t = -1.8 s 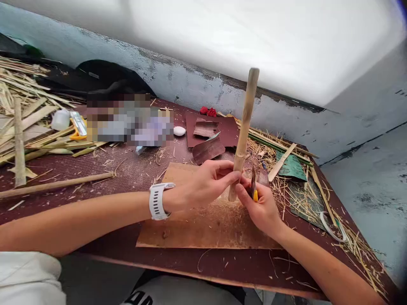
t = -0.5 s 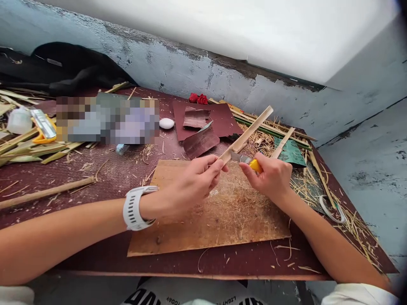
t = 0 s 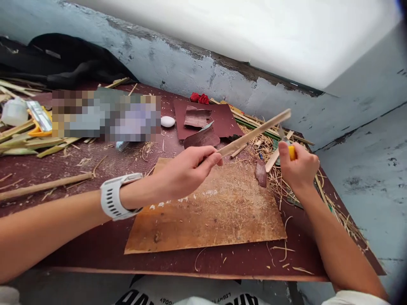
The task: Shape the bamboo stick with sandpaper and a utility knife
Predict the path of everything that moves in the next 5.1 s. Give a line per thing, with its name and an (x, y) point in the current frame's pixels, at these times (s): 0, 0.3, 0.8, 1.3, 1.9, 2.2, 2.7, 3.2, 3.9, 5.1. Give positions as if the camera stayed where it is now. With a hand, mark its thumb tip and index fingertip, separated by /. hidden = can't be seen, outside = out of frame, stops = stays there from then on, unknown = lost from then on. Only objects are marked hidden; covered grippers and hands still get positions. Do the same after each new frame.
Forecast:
flat bamboo stick: (238, 142) (229, 155) (221, 155) (221, 163) (218, 164) (227, 136) (218, 148) (242, 159) (231, 155) (223, 151)
yellow utility knife: (291, 151) (291, 152) (263, 162) (256, 167) (252, 169) (262, 167) (268, 165) (265, 173) (263, 164) (258, 161)
left hand: (222, 155)/(222, 168) (221, 157)/(212, 168) (217, 153)/(212, 158) (214, 166)/(217, 169) (215, 169)/(216, 172) (229, 183)/(226, 176) (225, 158)/(224, 163) (222, 166)/(224, 163) (216, 162)/(216, 163) (211, 156)/(213, 152)
right hand: (274, 142)/(285, 159) (274, 142)/(276, 145) (246, 161)/(258, 167) (239, 167)/(260, 176) (236, 168)/(255, 177) (242, 167)/(244, 176) (257, 166)/(250, 169) (246, 172)/(266, 177) (247, 165)/(267, 171) (242, 161)/(261, 167)

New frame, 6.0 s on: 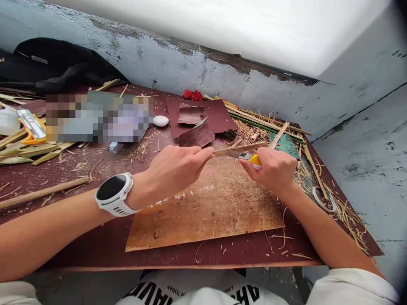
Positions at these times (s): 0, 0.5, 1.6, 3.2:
flat bamboo stick: (221, 152) (219, 155) (209, 141) (214, 148)
yellow utility knife: (256, 159) (253, 158) (243, 154) (247, 157)
left hand: (205, 158)/(208, 157) (208, 158)/(206, 159) (200, 147)/(199, 155) (204, 154)/(206, 159)
right hand: (238, 162)/(259, 165) (239, 163)/(254, 156) (242, 163)/(241, 143) (238, 161)/(249, 160)

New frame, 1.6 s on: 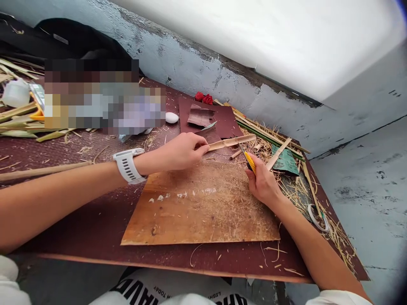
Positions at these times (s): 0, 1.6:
flat bamboo stick: (218, 145) (223, 152)
left hand: (209, 149)/(206, 157) (212, 157)/(212, 162)
right hand: (247, 171)/(249, 152) (243, 168)/(252, 169)

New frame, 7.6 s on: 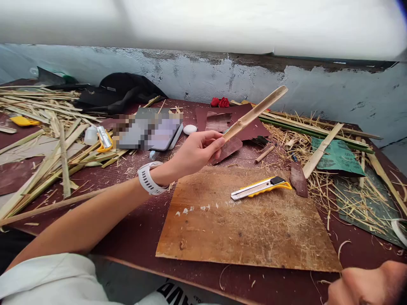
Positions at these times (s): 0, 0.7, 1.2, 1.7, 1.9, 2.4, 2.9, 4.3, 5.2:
flat bamboo stick: (240, 125) (246, 130) (246, 135) (234, 135) (232, 135) (231, 134) (230, 134) (234, 133) (249, 151)
yellow utility knife: (260, 188) (260, 187) (273, 175) (288, 152) (274, 167) (268, 167) (269, 164) (282, 152) (288, 163)
left hand: (226, 142)/(229, 148) (231, 144)/(227, 158) (235, 149)/(234, 149) (230, 144)/(231, 151) (225, 143)/(228, 150) (226, 143)/(231, 148) (224, 142)/(230, 146) (225, 143)/(227, 152) (240, 160)/(231, 172)

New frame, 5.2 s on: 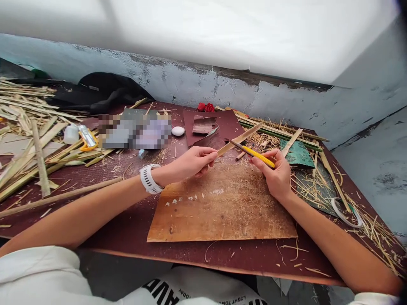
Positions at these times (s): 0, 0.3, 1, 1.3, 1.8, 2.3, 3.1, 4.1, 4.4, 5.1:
flat bamboo stick: (228, 147) (233, 148) (241, 153) (240, 159) (230, 157) (230, 156) (239, 153) (233, 148) (233, 152) (223, 156)
yellow utility knife: (258, 157) (249, 160) (254, 168) (254, 171) (253, 163) (254, 162) (258, 165) (257, 160) (254, 163) (267, 151)
left hand: (221, 155)/(214, 165) (224, 157)/(221, 166) (223, 162)/(220, 168) (219, 169)/(223, 170) (216, 161)/(216, 164) (216, 161)/(217, 164) (219, 163)/(215, 170) (207, 158)/(216, 152) (218, 160)/(216, 167) (215, 158)/(211, 165)
right hand: (253, 158)/(262, 159) (248, 167)/(249, 152) (247, 170)/(250, 162) (243, 172)/(254, 175) (244, 166)/(259, 167) (243, 165)/(257, 164) (245, 168)/(259, 171) (246, 163)/(259, 166) (244, 165)/(256, 167) (245, 159)/(253, 161)

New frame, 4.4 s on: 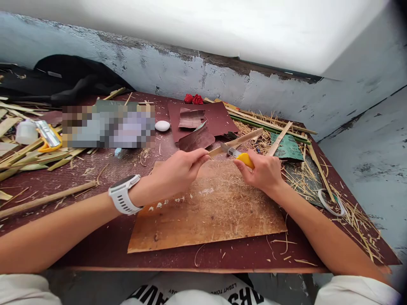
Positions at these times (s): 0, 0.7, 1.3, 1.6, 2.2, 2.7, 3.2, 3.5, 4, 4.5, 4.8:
flat bamboo stick: (223, 149) (212, 153) (230, 152) (240, 153) (229, 150) (232, 149) (234, 156) (228, 157) (223, 151) (228, 156) (218, 149)
yellow utility knife: (245, 159) (258, 146) (249, 163) (251, 167) (278, 145) (259, 162) (253, 165) (254, 159) (269, 148) (284, 142) (271, 148)
left hand: (206, 158)/(205, 165) (203, 156)/(200, 163) (214, 164)/(217, 168) (222, 172)/(229, 164) (213, 164)/(216, 167) (216, 166)/(222, 163) (221, 170)/(217, 184) (218, 166)/(212, 179) (213, 164)/(209, 173) (216, 166)/(206, 181) (211, 158)/(212, 163)
right hand: (234, 162)/(247, 163) (235, 155)/(245, 157) (235, 165)/(250, 170) (235, 167)/(254, 175) (270, 139)/(281, 157) (244, 163)/(261, 172) (238, 164)/(256, 173) (239, 160)/(258, 167) (256, 146)/(270, 161) (272, 136)/(283, 156) (261, 144)/(272, 159)

